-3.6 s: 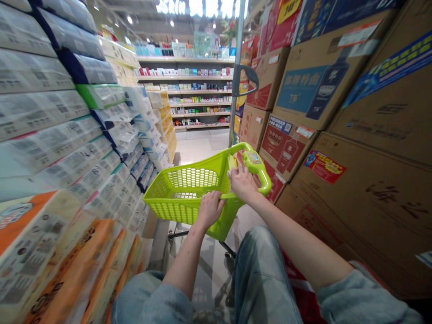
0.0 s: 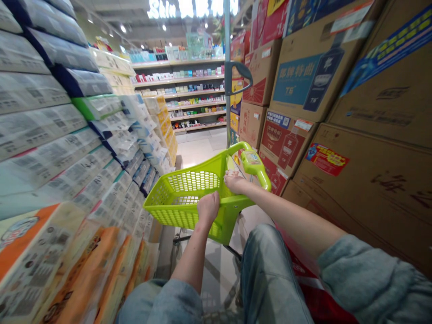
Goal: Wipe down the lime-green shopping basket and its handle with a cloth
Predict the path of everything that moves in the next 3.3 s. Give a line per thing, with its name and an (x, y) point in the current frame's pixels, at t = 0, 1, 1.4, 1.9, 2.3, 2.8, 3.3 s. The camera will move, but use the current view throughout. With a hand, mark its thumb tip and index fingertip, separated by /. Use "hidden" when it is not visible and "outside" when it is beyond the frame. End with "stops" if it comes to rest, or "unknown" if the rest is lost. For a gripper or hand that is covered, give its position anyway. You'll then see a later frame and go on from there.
lime-green shopping basket cart: (205, 192) (205, 189) (204, 190) (203, 189) (198, 190) (192, 193) (186, 199)
small grey-white cloth: (229, 176) (247, 183) (243, 178) (239, 174) (236, 170) (236, 180) (231, 197)
left hand: (216, 193)/(216, 202) (216, 189)/(216, 196) (217, 187)/(218, 195) (225, 190)/(224, 191) (222, 188)/(219, 191) (218, 190)/(216, 193) (217, 192)/(215, 194)
right hand: (227, 186)/(224, 178) (236, 187)/(238, 188) (231, 184)/(234, 186) (234, 175)/(239, 178) (228, 177)/(228, 175) (228, 186)/(243, 176) (228, 195)/(232, 186)

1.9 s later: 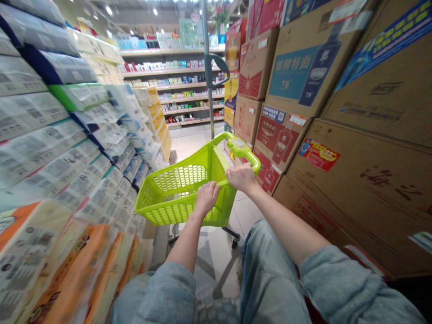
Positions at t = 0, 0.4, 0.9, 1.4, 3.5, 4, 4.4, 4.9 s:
lime-green shopping basket cart: (196, 184) (192, 186) (185, 189) (180, 195) (180, 192) stops
small grey-white cloth: (233, 169) (230, 166) (230, 176) (225, 192) (221, 199) (218, 199) (220, 202) (216, 195)
left hand: (219, 186)/(218, 187) (216, 184)/(213, 186) (212, 186)/(210, 189) (211, 188)/(209, 190) (190, 199)/(190, 205) stops
right hand: (229, 171)/(233, 174) (222, 173)/(222, 170) (222, 182)/(238, 172) (222, 190)/(226, 182) (219, 200)/(224, 190) (215, 202)/(224, 192) (216, 204)/(225, 193) (213, 202)/(212, 191)

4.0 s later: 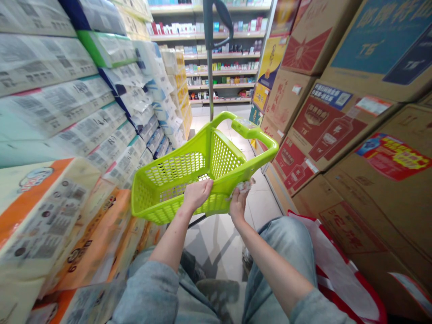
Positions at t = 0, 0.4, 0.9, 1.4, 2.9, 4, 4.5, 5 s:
lime-green shopping basket cart: (201, 173) (201, 172) (201, 172) (204, 173) (210, 173) (215, 172) stops
small grey-white cloth: (241, 187) (241, 190) (242, 182) (250, 176) (251, 167) (244, 166) (241, 167) (227, 177)
left hand: (212, 182)/(210, 190) (214, 180)/(211, 188) (214, 180)/(211, 187) (216, 181)/(213, 188) (221, 179)/(221, 186) (226, 187)/(224, 190) (214, 192)/(209, 198) (215, 190)/(210, 196)
right hand: (237, 189)/(248, 181) (238, 191)/(249, 182) (238, 189)/(238, 177) (248, 182)/(248, 176) (252, 173)/(249, 166) (245, 165)/(248, 169) (241, 167)/(243, 168) (228, 178)/(231, 176)

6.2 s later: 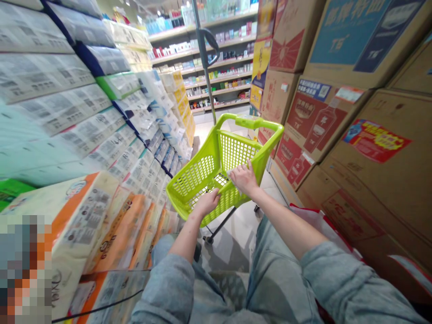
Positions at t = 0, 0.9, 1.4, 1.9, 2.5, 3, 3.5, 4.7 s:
lime-green shopping basket cart: (219, 171) (217, 170) (221, 172) (223, 172) stops
small grey-white cloth: (229, 174) (230, 172) (237, 176) (264, 169) (271, 165) (251, 186) (252, 186) (259, 184)
left hand: (220, 196)/(219, 196) (219, 194)/(219, 194) (227, 196)/(230, 193) (225, 198)/(229, 191) (233, 202)/(236, 195) (232, 202)/(233, 197) stops
right hand: (231, 172)/(234, 174) (230, 171)/(233, 173) (239, 182)/(235, 174) (266, 169)/(264, 165) (271, 163)/(271, 159) (251, 184)/(250, 181) (252, 185)/(252, 184) (258, 181)/(258, 181)

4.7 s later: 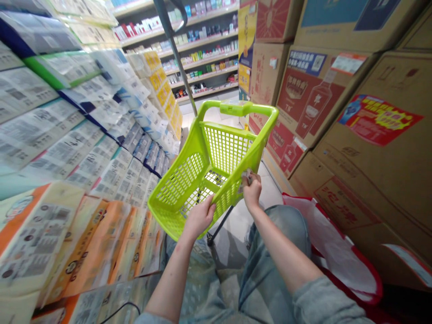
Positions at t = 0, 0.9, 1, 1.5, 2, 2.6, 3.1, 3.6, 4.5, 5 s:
lime-green shopping basket cart: (209, 171) (210, 171) (210, 171) (210, 171) (210, 171) (210, 169) (211, 169) (212, 168) (216, 166) (216, 162)
small grey-white cloth: (246, 179) (238, 192) (233, 195) (240, 192) (244, 190) (239, 197) (240, 195) (229, 208) (229, 201) (229, 198)
left hand: (214, 205)/(215, 198) (213, 207)/(214, 198) (213, 207)/(214, 198) (213, 206)/(215, 197) (214, 206)/(215, 194) (213, 205)/(212, 197) (215, 203)/(215, 201) (206, 211)/(206, 213) (212, 205)/(211, 211) (217, 202)/(215, 208)
right hand: (245, 176)/(245, 176) (236, 191)/(236, 193) (233, 195)/(233, 197) (238, 191)/(238, 191) (243, 187)/(245, 188) (238, 195)/(239, 195) (240, 193)/(241, 192) (230, 201)/(232, 198) (230, 197)/(231, 194) (226, 200)/(229, 195)

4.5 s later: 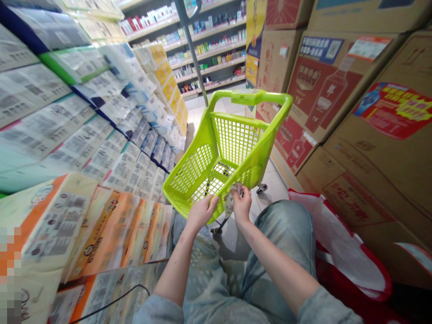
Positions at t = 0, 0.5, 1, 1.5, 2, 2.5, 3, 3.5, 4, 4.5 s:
lime-green shopping basket cart: (221, 159) (222, 156) (217, 157) (214, 157) stops
small grey-white cloth: (234, 194) (234, 191) (230, 197) (235, 187) (228, 196) (227, 196) (229, 190) (227, 191) (233, 185) (222, 194)
left hand: (217, 198)/(216, 204) (222, 195)/(220, 201) (216, 194)/(214, 200) (218, 192)/(218, 198) (213, 192)/(215, 199) (215, 192)/(216, 199) (215, 191)/(216, 198) (207, 188)/(216, 191) stops
right hand: (235, 190)/(236, 188) (231, 193)/(234, 188) (230, 196)/(231, 192) (237, 186)/(238, 181) (229, 197)/(229, 192) (227, 199)/(226, 193) (226, 190)/(225, 188) (226, 191)/(224, 189) (230, 185)/(230, 183) (220, 198)/(216, 196)

